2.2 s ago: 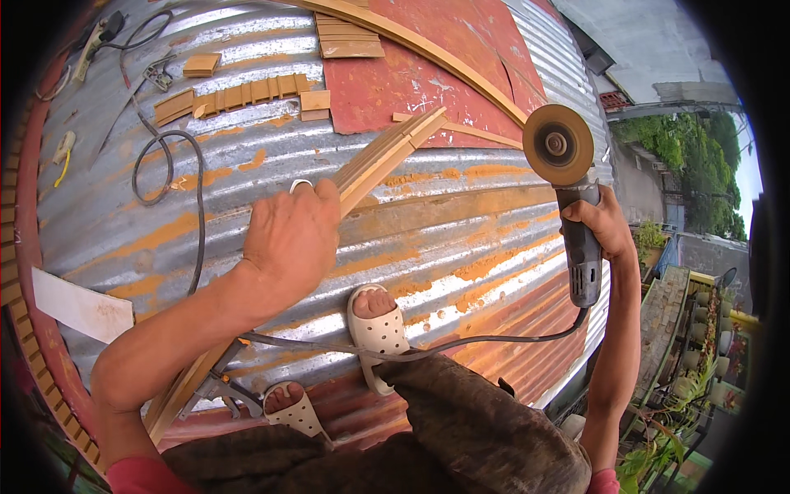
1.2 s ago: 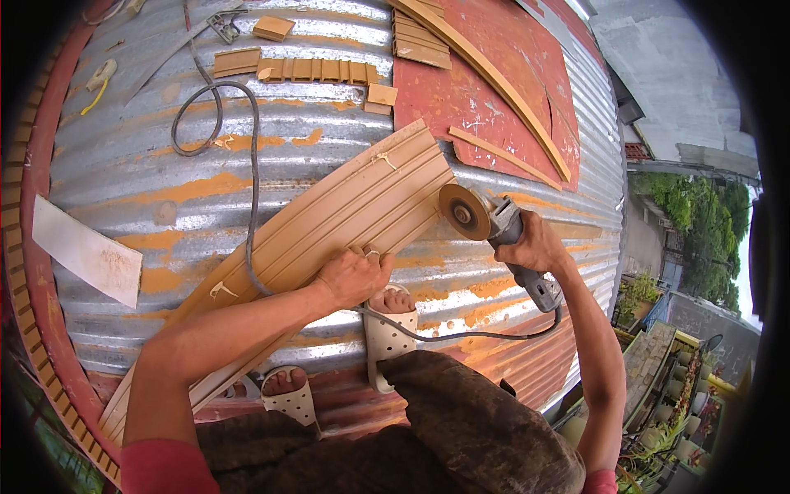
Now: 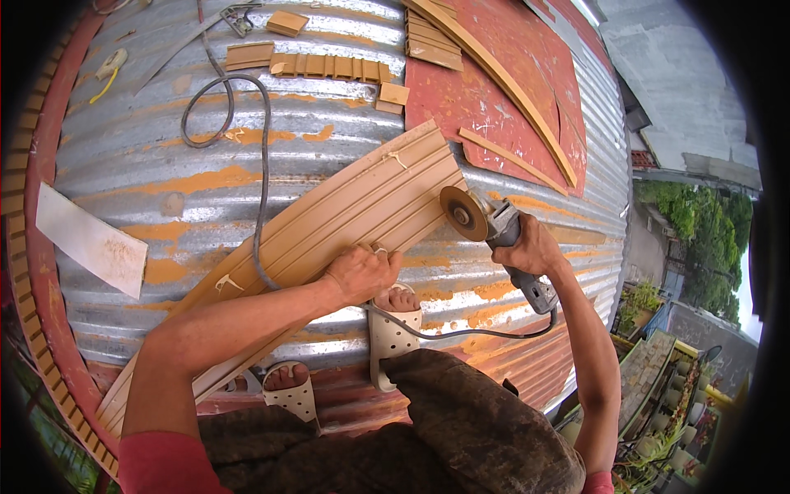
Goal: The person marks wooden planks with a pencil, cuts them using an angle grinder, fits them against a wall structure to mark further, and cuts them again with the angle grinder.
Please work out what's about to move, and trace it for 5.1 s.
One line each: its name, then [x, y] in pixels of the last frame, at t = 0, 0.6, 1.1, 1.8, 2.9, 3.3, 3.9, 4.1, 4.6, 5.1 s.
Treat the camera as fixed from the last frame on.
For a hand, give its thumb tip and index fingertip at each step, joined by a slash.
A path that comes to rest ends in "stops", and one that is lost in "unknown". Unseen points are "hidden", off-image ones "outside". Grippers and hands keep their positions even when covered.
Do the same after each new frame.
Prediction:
angle grinder: [507, 243] [507, 240] [504, 240] [503, 239] [497, 238] [495, 237] [556, 230] [567, 247] [539, 271] [501, 270]
long fluted wooden panel: [314, 243] [315, 244] [314, 245] [314, 246] [312, 248] [310, 249] [320, 234] [326, 238] [321, 255] [298, 269]
left hand: [382, 266]/[379, 264] [382, 267]/[380, 265] [383, 267]/[380, 265] [381, 267]/[380, 265] [382, 268]/[380, 265] [380, 269]/[379, 266] [372, 255]/[370, 249] [360, 230]/[342, 212] [349, 193]/[357, 196] [356, 113]/[337, 102]
right hand: [499, 254]/[513, 229] [499, 249]/[510, 226] [496, 248]/[508, 225] [495, 246]/[504, 220] [490, 246]/[499, 222] [488, 246]/[496, 221] [554, 221]/[544, 217] [575, 234]/[556, 231] [552, 261]/[532, 255] [515, 254]/[496, 251]

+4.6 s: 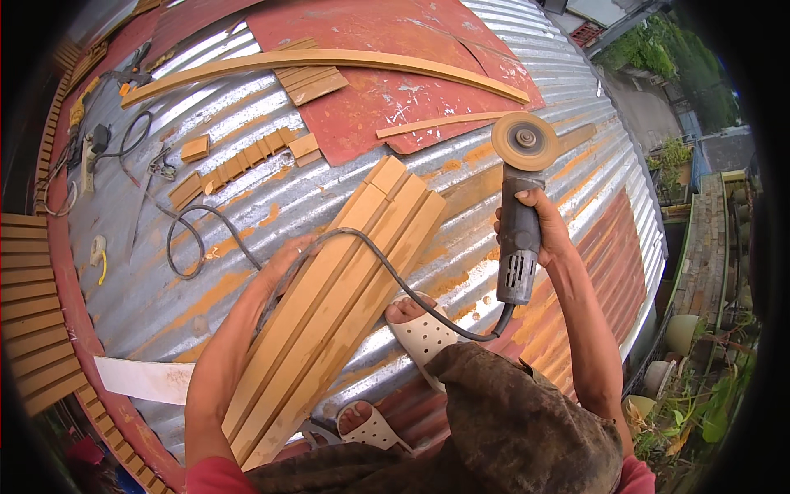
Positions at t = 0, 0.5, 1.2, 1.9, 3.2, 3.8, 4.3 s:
angle grinder: [520, 210] [485, 231] [432, 239] [421, 234] [424, 225] stops
long fluted wooden panel: [323, 306] [313, 327] stops
left hand: [317, 247]/[329, 244] [275, 190]/[262, 188] [437, 299]/[398, 270] [430, 303]/[398, 286] [430, 291]/[402, 279] stops
right hand: [522, 193]/[508, 198] [486, 210]/[472, 217] [428, 211]/[428, 219] [425, 217]/[414, 221] [426, 210]/[419, 214] stops

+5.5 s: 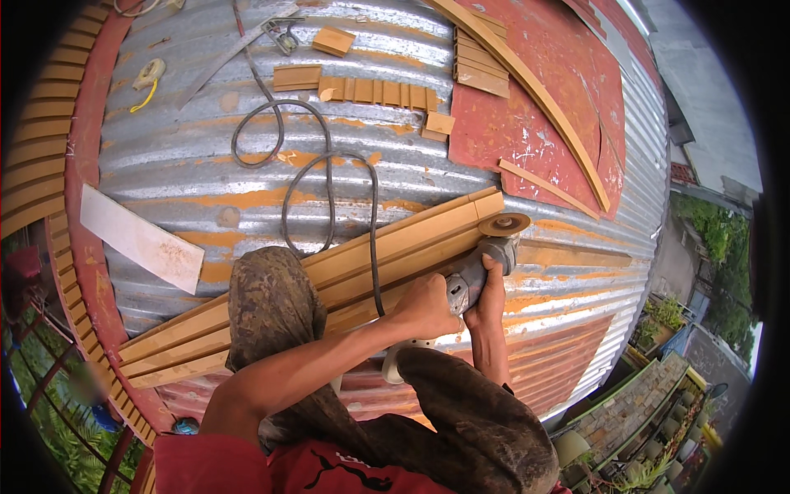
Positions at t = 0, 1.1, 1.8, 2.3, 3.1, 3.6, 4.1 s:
angle grinder: [476, 268] [472, 271] [468, 271] [526, 267] [509, 234] [209, 80] [112, 147]
left hand: [454, 322]/[435, 297] [452, 327]/[431, 303] [452, 327]/[430, 299] [482, 320]/[470, 282] [465, 284]/[467, 256] [279, 113]/[275, 112] [147, 117]/[150, 125]
right hand: [488, 255]/[474, 253] [483, 257]/[469, 256] [480, 256]/[466, 255] [534, 263]/[518, 254] [531, 218]/[502, 204] [362, 98]/[361, 96] [508, 151]/[501, 150]

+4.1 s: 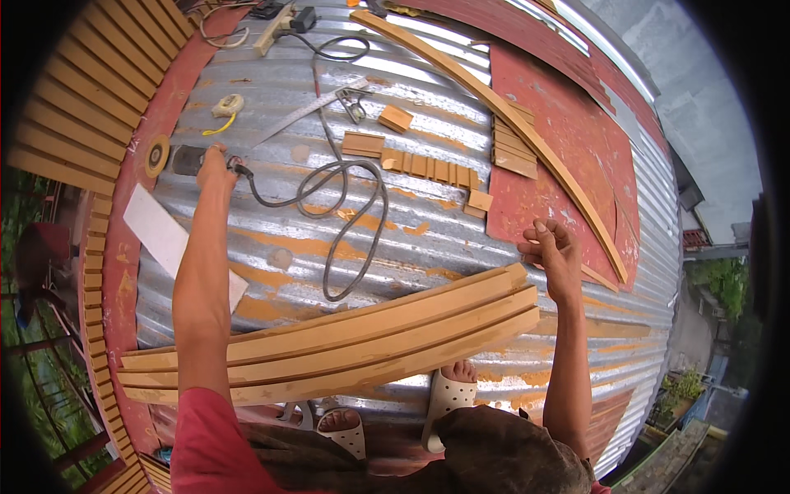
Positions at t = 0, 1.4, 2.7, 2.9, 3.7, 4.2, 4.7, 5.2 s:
angle grinder: [188, 159] [211, 150] [128, 410] [128, 410] hidden hidden hidden hidden
long fluted wooden panel: [339, 352] [339, 352] [172, 430] [148, 473] hidden hidden hidden hidden
left hand: [231, 144]/[230, 153] [259, 160]/[227, 161] [272, 460]/[193, 454] outside unknown
right hand: [547, 226]/[540, 229] [558, 229]/[550, 239] [349, 302]/[303, 282] [228, 378]/[199, 319] unknown

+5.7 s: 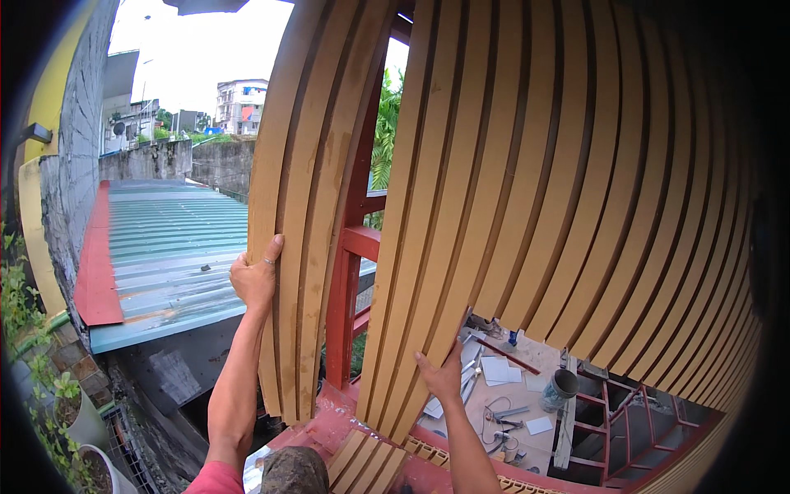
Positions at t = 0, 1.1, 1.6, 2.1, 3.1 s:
long fluted wooden panel: [306, 191] [355, 202] [366, 209] [376, 199] [378, 180]
left hand: [277, 239]/[265, 252] [340, 234]/[322, 251] [341, 225]/[338, 237] [350, 217]/[339, 240] [349, 220]/[330, 234]
right hand: [419, 354]/[448, 339] [430, 360]/[458, 344] [433, 361]/[459, 345] [437, 365]/[456, 354] [436, 368]/[451, 361]

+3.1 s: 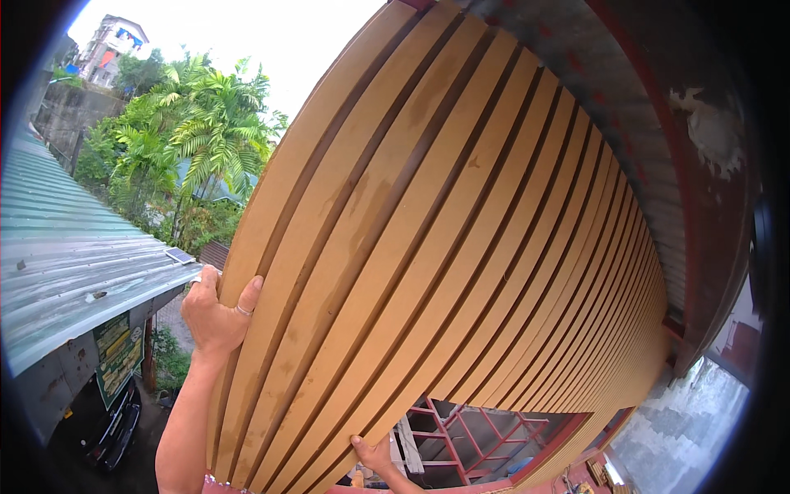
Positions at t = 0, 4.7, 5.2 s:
right hand: [351, 435]/[357, 424] [390, 418]/[393, 402] [391, 419]/[396, 400]

